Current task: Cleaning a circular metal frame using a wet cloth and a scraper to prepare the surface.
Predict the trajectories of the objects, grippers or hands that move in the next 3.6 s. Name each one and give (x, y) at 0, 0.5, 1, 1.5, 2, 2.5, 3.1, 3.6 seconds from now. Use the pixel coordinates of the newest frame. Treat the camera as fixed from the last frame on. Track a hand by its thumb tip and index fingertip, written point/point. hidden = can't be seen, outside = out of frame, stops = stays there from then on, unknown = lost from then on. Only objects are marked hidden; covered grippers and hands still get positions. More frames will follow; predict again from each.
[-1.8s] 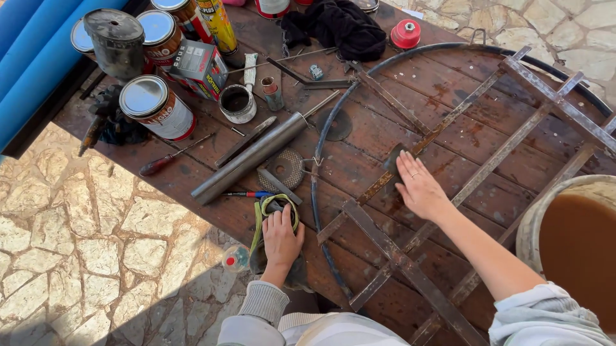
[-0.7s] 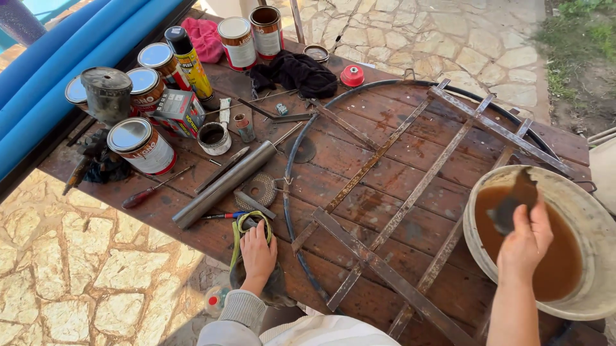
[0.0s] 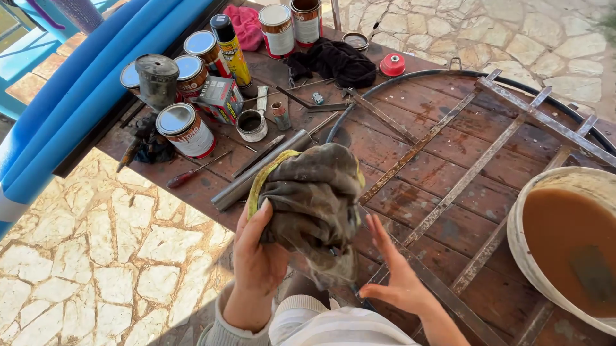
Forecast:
dirty gray-green cloth with yellow trim: (310, 207) (323, 226) (396, 178) (403, 150) (395, 167) (394, 161) (373, 184) (360, 206)
left hand: (267, 204)/(275, 179) (280, 225)/(274, 209) (353, 198)/(355, 201) (357, 159)/(365, 160) (369, 191)/(380, 191) (352, 166)/(359, 166) (331, 184)/(336, 171) (317, 203)/(322, 181)
right hand: (360, 291)/(374, 216) (406, 217)/(398, 196) (369, 149)/(404, 143) (420, 109)/(447, 104) (376, 152)/(403, 144) (397, 128)/(426, 120) (353, 172)/(381, 156) (346, 194)/(367, 190)

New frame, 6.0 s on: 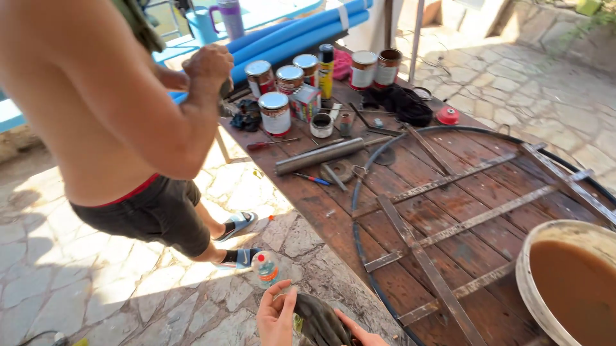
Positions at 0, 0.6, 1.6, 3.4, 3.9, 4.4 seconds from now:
dirty gray-green cloth with yellow trim: (318, 323) (252, 321) (199, 318) (267, 252) outside outside
left hand: (294, 287)/(291, 284) (234, 289)/(237, 289) (244, 286)/(245, 275) unknown
right hand: (335, 342)/(336, 305) outside/(237, 331) unknown

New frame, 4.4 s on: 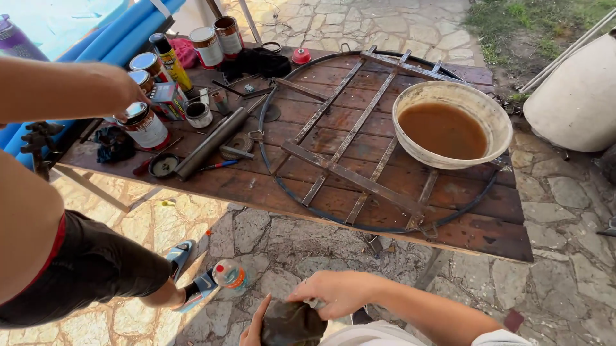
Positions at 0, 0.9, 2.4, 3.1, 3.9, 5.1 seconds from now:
dark sandpaper piece: hidden hidden (451, 116) (290, 133) (300, 128) (305, 127)
dirty gray-green cloth with yellow trim: (291, 323) (299, 240) (252, 180) (253, 182) stops
left hand: (287, 326)/(264, 296) (304, 241)/(274, 225) (259, 173)/(243, 172) (260, 178)/(244, 176) stops
right hand: (317, 310)/(291, 304) (444, 147)/(445, 141) (454, 103)/(456, 110) (297, 143)/(290, 136) (305, 157)/(302, 134) (312, 148)/(306, 122)

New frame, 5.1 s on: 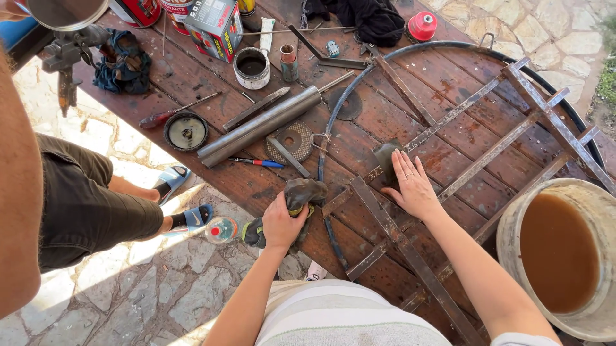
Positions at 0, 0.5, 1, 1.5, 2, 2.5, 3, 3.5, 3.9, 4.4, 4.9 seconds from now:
dark sandpaper piece: (387, 160) (400, 153) (366, 168) (359, 169) (377, 162) (370, 167) (361, 172) (363, 169) stops
right hand: (382, 190)/(391, 154) (405, 162)/(405, 147) (391, 190)/(370, 171) (386, 191)/(368, 176) (396, 190)/(377, 171) (388, 190)/(373, 178) stops

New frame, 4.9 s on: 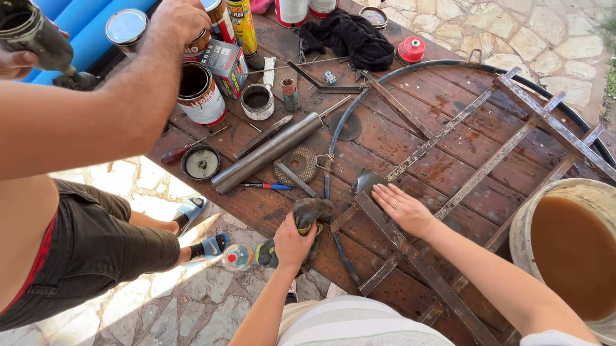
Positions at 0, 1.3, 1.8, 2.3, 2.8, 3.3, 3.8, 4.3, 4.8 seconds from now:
dark sandpaper piece: (369, 185) (386, 171) (378, 174) (371, 180) (366, 185) (367, 184) (368, 184) (370, 180) (380, 168)
right hand: (391, 199)/(375, 190) (395, 196)/(379, 184) (393, 199)/(377, 187) (392, 200)/(378, 188) (390, 200)/(372, 189) (394, 200)/(375, 187) (394, 199)/(377, 187) (396, 198)/(378, 182) (402, 195)/(384, 176)

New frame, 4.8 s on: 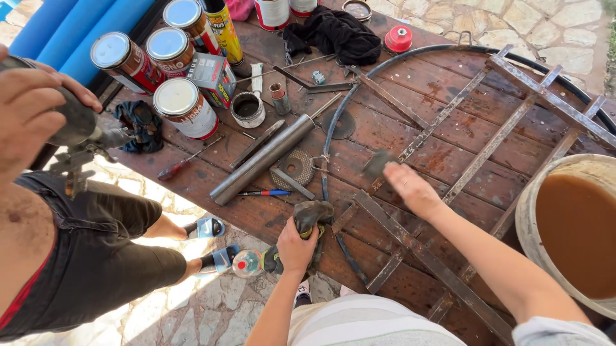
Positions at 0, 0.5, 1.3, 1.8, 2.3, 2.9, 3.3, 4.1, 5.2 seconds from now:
dark sandpaper piece: (379, 164) (383, 164) (378, 169) (371, 176) (369, 179) (393, 157) (370, 180) (374, 166) (365, 178)
right hand: (404, 189)/(384, 173) (404, 191)/(384, 176) (402, 196)/(381, 182) (397, 196)/(377, 184) (400, 198)/(378, 183) (413, 186)/(395, 163) (396, 187)/(381, 177) (395, 190)/(375, 177) (387, 193)/(372, 182)

